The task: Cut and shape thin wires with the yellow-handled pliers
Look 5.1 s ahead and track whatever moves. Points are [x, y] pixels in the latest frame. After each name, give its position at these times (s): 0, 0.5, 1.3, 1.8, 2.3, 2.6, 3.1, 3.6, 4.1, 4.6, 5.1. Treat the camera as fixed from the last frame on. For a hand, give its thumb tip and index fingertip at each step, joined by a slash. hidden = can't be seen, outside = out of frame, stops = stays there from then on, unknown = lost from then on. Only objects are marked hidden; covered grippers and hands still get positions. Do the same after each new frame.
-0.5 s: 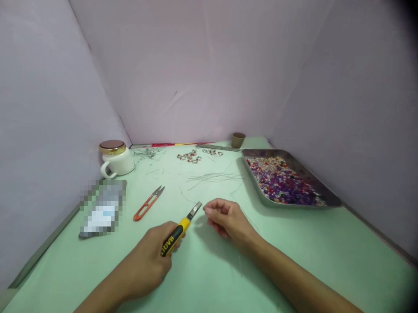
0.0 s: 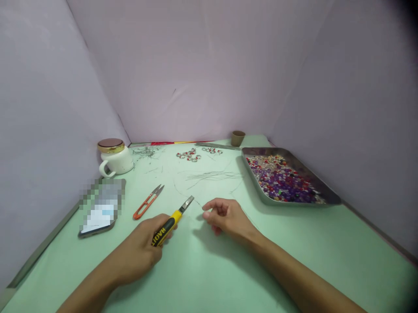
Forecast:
yellow and black pliers: [176, 217] [185, 224] [188, 227] [185, 226] [183, 228] [186, 225] [179, 220] [181, 225] [179, 220] [177, 217] [181, 220]
thin silver wire: [219, 224] [234, 242] [238, 246] [232, 245] [228, 241] [232, 243] [224, 236] [226, 242] [217, 252] [225, 240] [223, 242]
left hand: [154, 251]/[171, 240] [159, 260]/[175, 245] [163, 262]/[178, 252] [158, 262]/[172, 250] [155, 268]/[173, 253] [155, 262]/[170, 249] [152, 257]/[167, 243] [151, 263]/[166, 246] [152, 259]/[169, 244] [154, 259]/[170, 241] [156, 259]/[173, 244]

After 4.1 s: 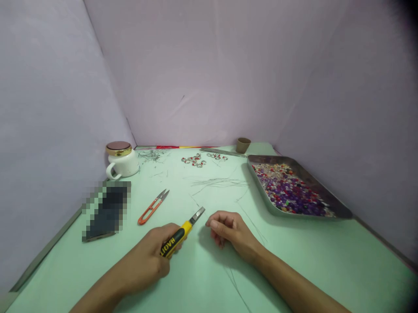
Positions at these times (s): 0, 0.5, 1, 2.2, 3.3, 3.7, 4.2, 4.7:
thin silver wire: [225, 264] [234, 253] [231, 253] [249, 258] [252, 264] [250, 262] [253, 265] [236, 260]
left hand: [159, 269]/[176, 253] [161, 269]/[177, 250] [162, 269]/[180, 254] [170, 270]/[185, 252] [171, 272]/[190, 259] [166, 271]/[183, 257] [161, 262]/[176, 249] [163, 267]/[177, 258]
right hand: [209, 222]/[210, 229] [214, 216]/[212, 223] [210, 221]/[209, 227] [212, 218]/[213, 225] [212, 219]/[213, 228] [213, 220]/[215, 227] [212, 220]/[214, 227] [215, 215]/[211, 226]

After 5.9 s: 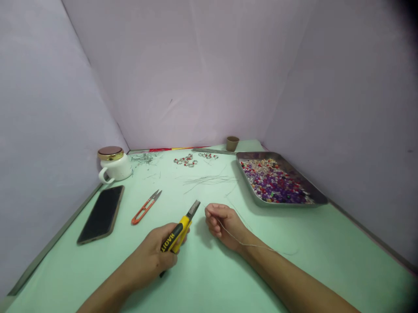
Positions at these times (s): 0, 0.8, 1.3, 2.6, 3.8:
yellow and black pliers: [185, 223] [185, 224] [170, 211] stops
thin silver wire: [242, 243] [244, 244] [244, 239] [243, 236] [230, 220]
left hand: [174, 259]/[185, 244] [170, 260]/[179, 248] [162, 241]/[172, 219] [166, 230]/[166, 225] [217, 212]/[222, 218]
right hand: [208, 209]/[210, 215] [209, 210]/[212, 218] [211, 211]/[216, 218] [212, 203]/[214, 209] [202, 189]/[197, 205]

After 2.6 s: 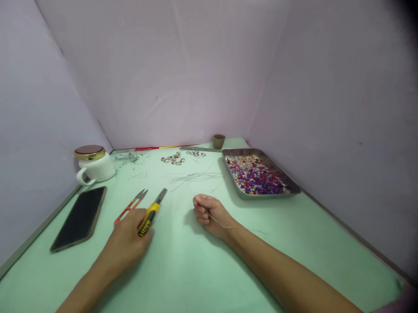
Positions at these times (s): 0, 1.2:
thin silver wire: [225, 227] [213, 213]
left hand: [151, 228]/[151, 223] [201, 206]/[205, 211]
right hand: [196, 198]/[198, 204] [186, 185]/[182, 201]

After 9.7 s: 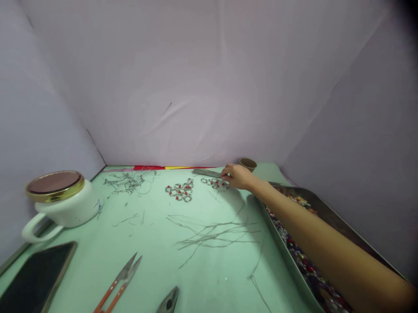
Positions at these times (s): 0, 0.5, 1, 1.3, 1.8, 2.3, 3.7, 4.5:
small beaded ring: [225, 185] [224, 184] [232, 286] outside outside outside hidden outside
right hand: [224, 178]/[223, 180] [224, 187]/[224, 188] [236, 291]/[239, 292] outside outside outside outside outside

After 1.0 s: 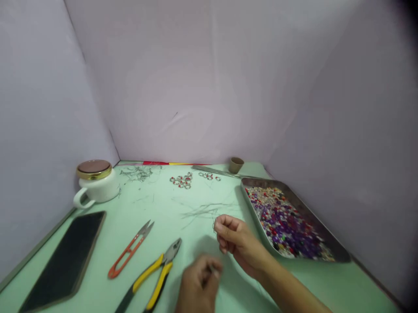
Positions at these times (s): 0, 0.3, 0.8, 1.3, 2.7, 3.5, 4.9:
thin silver wire: [213, 270] [206, 273] [202, 261] [208, 275] [207, 275] [209, 291] [203, 284]
small beaded ring: [215, 227] [211, 265] [216, 258] [213, 268] hidden [213, 290] [213, 286]
left hand: [214, 264]/[216, 265] [215, 275]/[210, 265] [205, 274]/[202, 276] [208, 284]/[204, 282] [203, 280]/[200, 293] [213, 293]/[209, 301] [184, 286]/[193, 287]
right hand: [216, 223]/[219, 229] [214, 266]/[214, 268] [220, 258]/[220, 254] [218, 263]/[216, 251] [221, 288]/[214, 273] [213, 304]/[208, 287] [216, 291]/[213, 299]

